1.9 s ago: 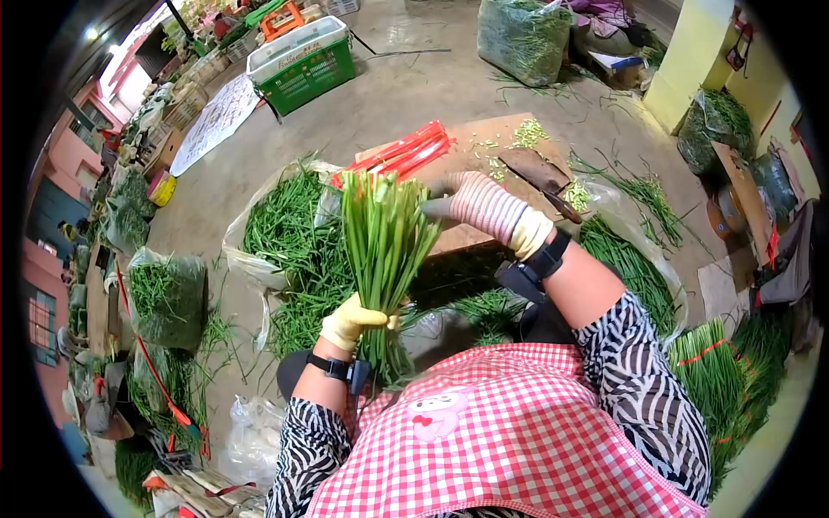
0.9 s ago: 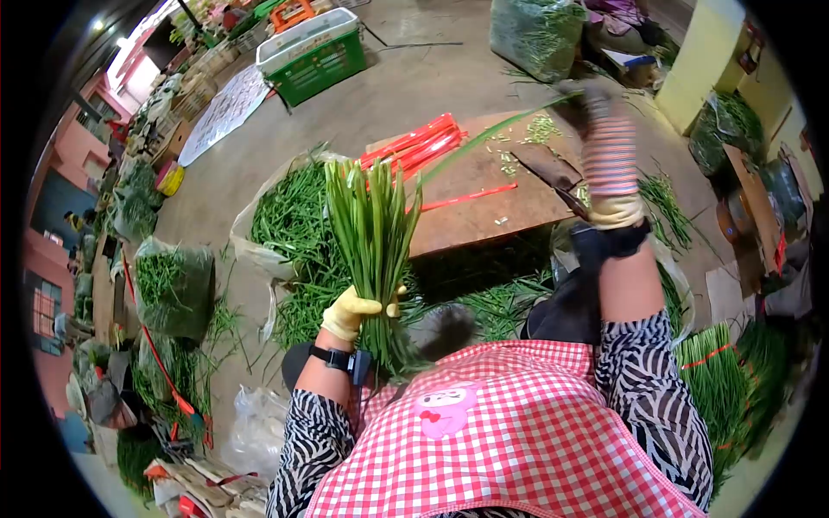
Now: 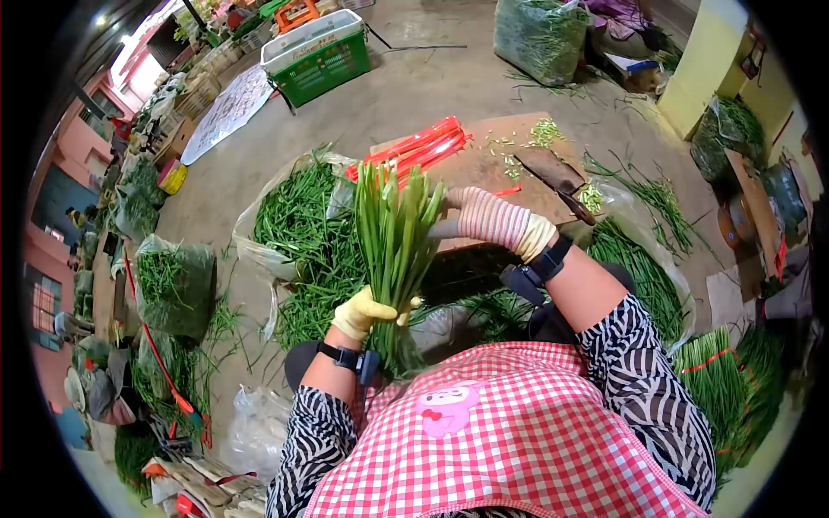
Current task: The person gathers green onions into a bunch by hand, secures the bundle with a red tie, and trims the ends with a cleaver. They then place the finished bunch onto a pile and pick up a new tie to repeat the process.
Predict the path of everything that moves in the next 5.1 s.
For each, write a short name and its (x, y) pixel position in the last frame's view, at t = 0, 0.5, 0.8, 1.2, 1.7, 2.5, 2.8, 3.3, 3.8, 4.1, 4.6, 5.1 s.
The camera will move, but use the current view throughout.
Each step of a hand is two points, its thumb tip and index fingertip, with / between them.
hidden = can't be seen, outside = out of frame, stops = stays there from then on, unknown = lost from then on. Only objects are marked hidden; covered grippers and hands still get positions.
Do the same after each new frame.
bunch of green onions: (392, 256) (393, 252) (390, 254) (392, 251) (401, 252) (400, 251) (402, 253) (400, 256) (392, 248) (397, 249) (406, 253) (362, 233)
left hand: (393, 316)/(416, 299) (389, 314)/(413, 298) (390, 310)/(412, 293) (399, 303)/(414, 287) (406, 309)/(419, 291) (398, 304)/(419, 291) (410, 308)/(427, 282) (403, 310)/(423, 286) (406, 290)/(415, 262) (410, 294)/(416, 265) (412, 300)/(422, 270) (382, 263)/(381, 239)
right hand: (432, 236)/(419, 212) (437, 222)/(427, 209) (481, 157)/(463, 152) (454, 183)/(445, 166) (438, 199)/(445, 180) (439, 180)/(447, 172) (433, 211)/(438, 197) (442, 192)/(444, 197) (437, 246)/(417, 210) (436, 200)/(432, 185) (450, 151)/(456, 147) (496, 226)/(488, 197)

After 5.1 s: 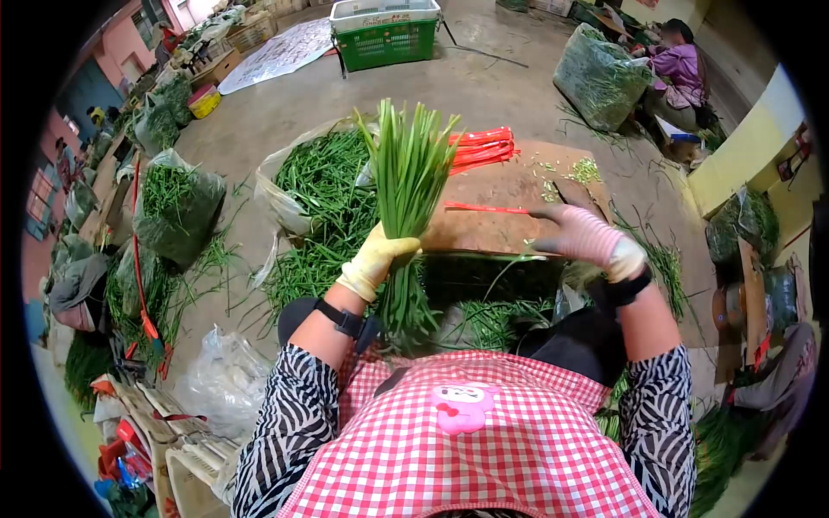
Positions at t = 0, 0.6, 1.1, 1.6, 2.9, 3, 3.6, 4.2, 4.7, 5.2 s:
bunch of green onions: (407, 207) (485, 209) (432, 227) (418, 231) (424, 232) (428, 234) (439, 245) (441, 254) (448, 252) (437, 242)
single green onion leaf: hidden hidden hidden (474, 219) (569, 269) hidden hidden hidden hidden hidden
left hand: (419, 242)/(422, 219) (443, 231)/(422, 188) (440, 281)/(453, 262) (423, 282)/(434, 265) (427, 280)/(435, 272) (431, 283)/(438, 273) (435, 287)/(447, 266) (441, 289)/(452, 272) (439, 293)/(455, 275) (434, 286)/(445, 272)
right hand: (538, 240)/(535, 212) (470, 193)/(465, 191) (475, 191)/(483, 181) (511, 177)/(511, 181) (592, 203)/(578, 177) (559, 207)/(551, 168) (527, 220)/(512, 200) (471, 218)/(471, 203) (483, 190)/(481, 179) (524, 232)/(519, 212)

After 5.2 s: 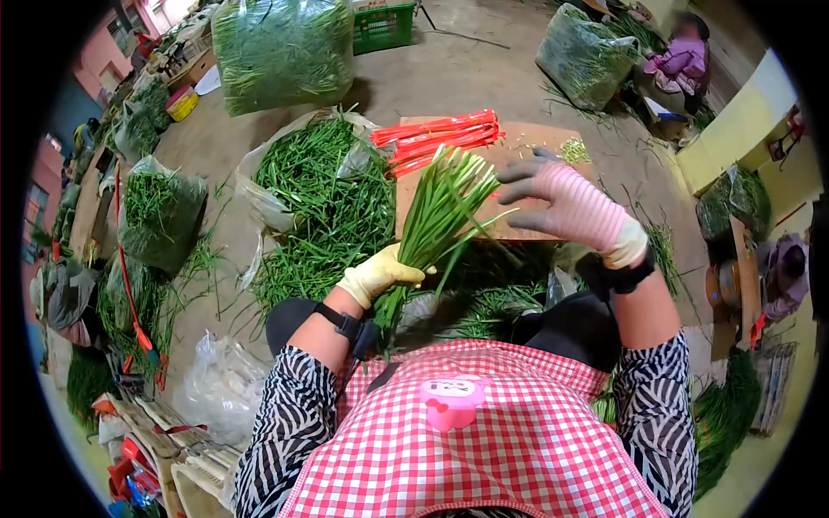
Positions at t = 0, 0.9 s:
right hand: (516, 220)/(510, 200) (546, 203)/(542, 195)

